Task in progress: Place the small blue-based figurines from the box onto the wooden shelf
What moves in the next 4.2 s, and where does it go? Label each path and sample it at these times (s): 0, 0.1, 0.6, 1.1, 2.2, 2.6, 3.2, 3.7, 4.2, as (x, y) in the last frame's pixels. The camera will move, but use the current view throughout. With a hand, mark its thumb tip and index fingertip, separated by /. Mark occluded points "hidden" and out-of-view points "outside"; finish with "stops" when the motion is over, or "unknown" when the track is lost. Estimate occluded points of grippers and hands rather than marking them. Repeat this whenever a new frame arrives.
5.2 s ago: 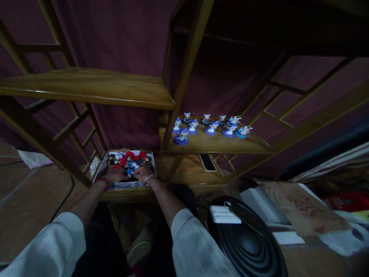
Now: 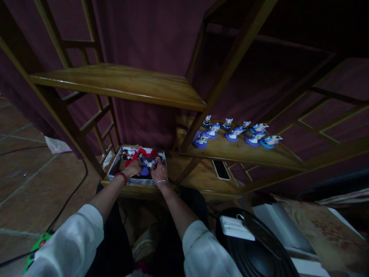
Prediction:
right hand: (154, 164)/(154, 160) (154, 164)/(154, 160) (154, 164)/(154, 159) (154, 164)/(153, 158) (152, 164)/(152, 156) (151, 165)/(150, 156) (152, 166)/(150, 156) (149, 167)/(147, 157) (150, 169)/(146, 160)

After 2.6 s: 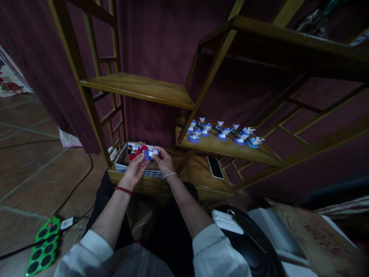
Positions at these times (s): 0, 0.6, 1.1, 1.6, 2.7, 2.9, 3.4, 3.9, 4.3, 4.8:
right hand: (153, 155)/(154, 148) (154, 155)/(153, 147) (152, 156)/(150, 148) (153, 156)/(150, 149) (152, 156)/(150, 149) (152, 156)/(149, 150) (151, 157)/(149, 150) (152, 157)/(148, 151) (151, 159)/(147, 154) (151, 160)/(146, 155)

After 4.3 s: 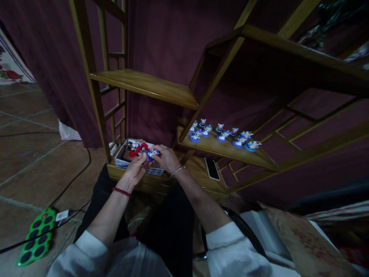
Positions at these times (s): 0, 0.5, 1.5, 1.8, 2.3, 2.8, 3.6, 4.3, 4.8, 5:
small white figurine with purple-blue base: (152, 155) (152, 156) (156, 159) (157, 159) (159, 160) (157, 154) (159, 154) (158, 155) (154, 155) (152, 154)
left hand: (147, 153)/(149, 154) (148, 155)/(150, 155) (151, 157)/(154, 158) (151, 157)/(155, 159) (153, 159)/(156, 160) (151, 153)/(156, 154) (152, 155)/(156, 154) (154, 159)/(155, 157) (152, 157)/(152, 155) (151, 155)/(151, 153)
right hand: (153, 155)/(149, 150) (152, 156)/(148, 151) (156, 159)/(152, 155) (157, 159)/(152, 155) (159, 160)/(154, 158) (159, 156)/(154, 145) (159, 156)/(157, 147) (159, 157)/(154, 151) (154, 155)/(150, 152) (152, 154)/(149, 151)

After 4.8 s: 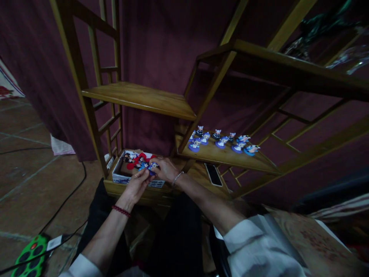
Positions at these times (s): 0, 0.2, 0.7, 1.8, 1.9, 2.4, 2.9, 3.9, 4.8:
small white figurine with purple-blue base: (153, 168) (150, 166) (152, 164) (147, 163) (148, 162) (148, 162) (149, 161) (151, 158) (168, 170)
left hand: (151, 171)/(151, 169) (149, 169)/(150, 165) (150, 165)/(150, 164) (147, 164)/(147, 163) (147, 164)/(147, 163) (146, 165)/(146, 162) (146, 165)/(146, 162) (149, 165)/(149, 159) (165, 176)/(163, 167)
right hand: (153, 168)/(148, 165) (151, 167)/(147, 164) (151, 164)/(149, 162) (147, 164)/(145, 161) (147, 164)/(145, 161) (148, 164)/(145, 158) (149, 163)/(147, 156) (149, 169)/(151, 154) (165, 181)/(166, 166)

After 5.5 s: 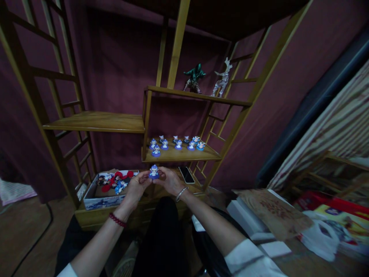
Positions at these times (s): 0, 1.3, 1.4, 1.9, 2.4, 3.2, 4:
small white figurine with purple-blue base: (154, 172) (174, 151) (173, 151) stops
left hand: (153, 180)/(151, 172) (168, 166)/(171, 157) (168, 165)/(171, 157) stops
right hand: (153, 182)/(153, 172) (172, 158)/(173, 152) (172, 157)/(172, 152) (171, 156)/(171, 151) stops

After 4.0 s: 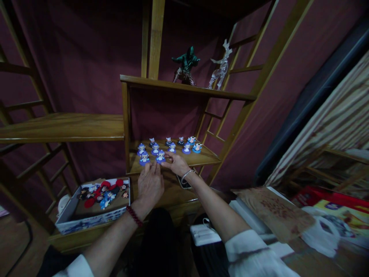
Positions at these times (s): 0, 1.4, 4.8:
left hand: (161, 175)/(160, 164) (144, 203)/(151, 184) (98, 206)/(103, 204)
right hand: (162, 164)/(161, 154) (147, 186)/(145, 184) unknown

